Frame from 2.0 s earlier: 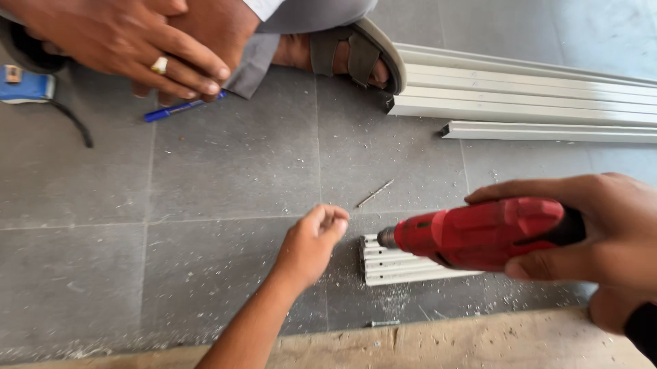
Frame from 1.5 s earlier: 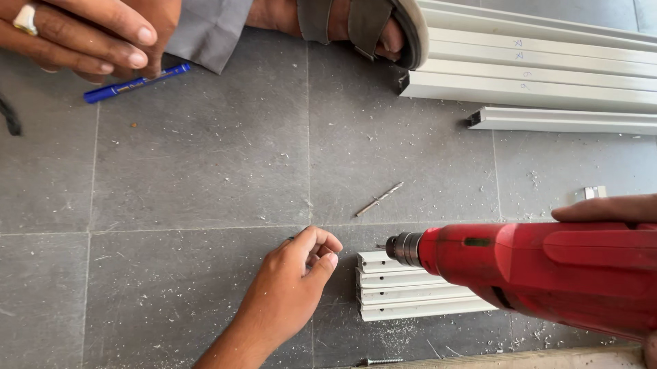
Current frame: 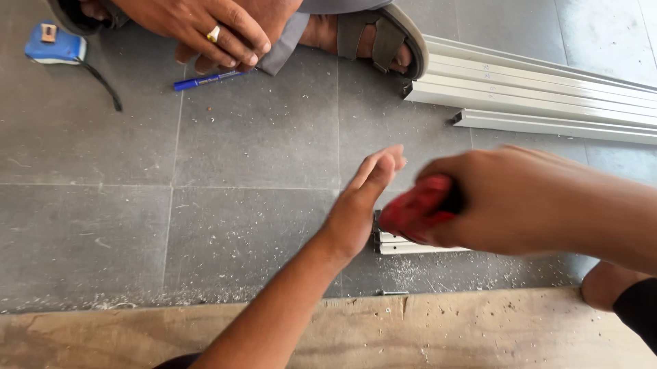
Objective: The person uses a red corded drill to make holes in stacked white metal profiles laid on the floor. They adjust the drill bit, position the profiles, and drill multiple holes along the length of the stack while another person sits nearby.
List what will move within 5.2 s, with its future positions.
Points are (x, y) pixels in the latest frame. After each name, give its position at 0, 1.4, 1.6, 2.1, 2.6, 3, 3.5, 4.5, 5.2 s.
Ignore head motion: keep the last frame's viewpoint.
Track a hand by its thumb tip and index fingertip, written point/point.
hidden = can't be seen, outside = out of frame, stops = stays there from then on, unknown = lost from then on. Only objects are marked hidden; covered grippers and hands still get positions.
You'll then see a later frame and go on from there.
red corded drill: (419, 210) (435, 211) (434, 210) (424, 210) (428, 212) (468, 214) (464, 224) (417, 221) (412, 221)
left hand: (384, 163)/(400, 153) (425, 170)/(413, 136) (419, 168)/(409, 136) (406, 171)/(401, 138) (415, 181)/(407, 138) (428, 185)/(441, 150) (440, 204)/(452, 190) (404, 176)/(430, 168) (403, 183)/(416, 161)
right hand: (435, 240)/(444, 211) (448, 240)/(448, 205) (441, 240)/(443, 201) (436, 247)/(434, 201) (441, 255)/(438, 212) (480, 245)/(470, 187) (472, 256)/(460, 197) (432, 256)/(437, 220) (435, 259)/(431, 222)

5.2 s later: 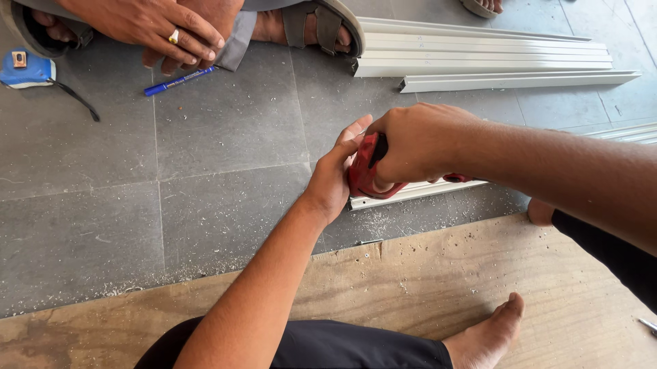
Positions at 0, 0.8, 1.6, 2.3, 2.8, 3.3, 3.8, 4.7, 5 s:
red corded drill: (370, 167) (367, 169) (433, 163) (440, 173) (431, 163) (420, 161) (395, 165) (403, 133) (358, 207)
left hand: (358, 137)/(370, 121) (352, 142)/(366, 121) (333, 135)/(340, 119) (325, 194)/(333, 190) (330, 190)/(333, 183) (332, 186)/(338, 181) (329, 180)/(333, 169) (307, 108)/(332, 121) (348, 135)/(344, 154)
right hand: (386, 187)/(384, 164) (389, 192)/(367, 161) (447, 186)/(432, 139) (460, 183)/(460, 155) (447, 179)/(440, 146) (420, 177)/(412, 144) (400, 185)/(395, 145) (416, 180)/(411, 111) (367, 233)/(385, 196)

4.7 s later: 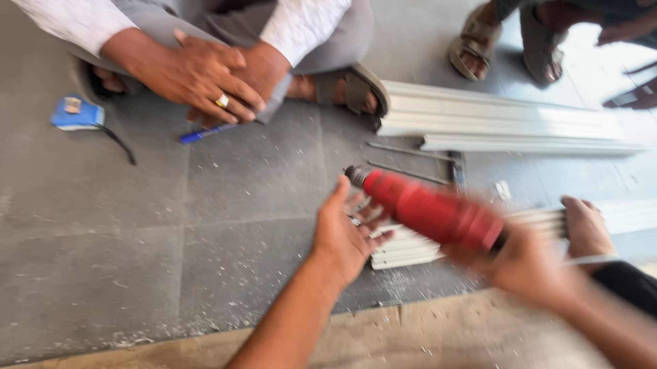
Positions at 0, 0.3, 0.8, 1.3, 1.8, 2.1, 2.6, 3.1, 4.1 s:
red corded drill: (436, 213) (388, 279) (383, 284) (379, 286) (380, 284) (385, 281) (375, 281) stops
left hand: (343, 179)/(365, 190) (381, 209)/(376, 225) (377, 214)/(368, 235) (372, 221)/(364, 234) (374, 217)/(365, 232) (351, 197)/(364, 209) (335, 188)/(353, 202) stops
right hand: (449, 261)/(445, 193) (394, 305)/(414, 271) (394, 304)/(411, 267) (392, 307)/(408, 270) (390, 308)/(407, 266) (391, 305)/(412, 268) (381, 307)/(406, 268) stops

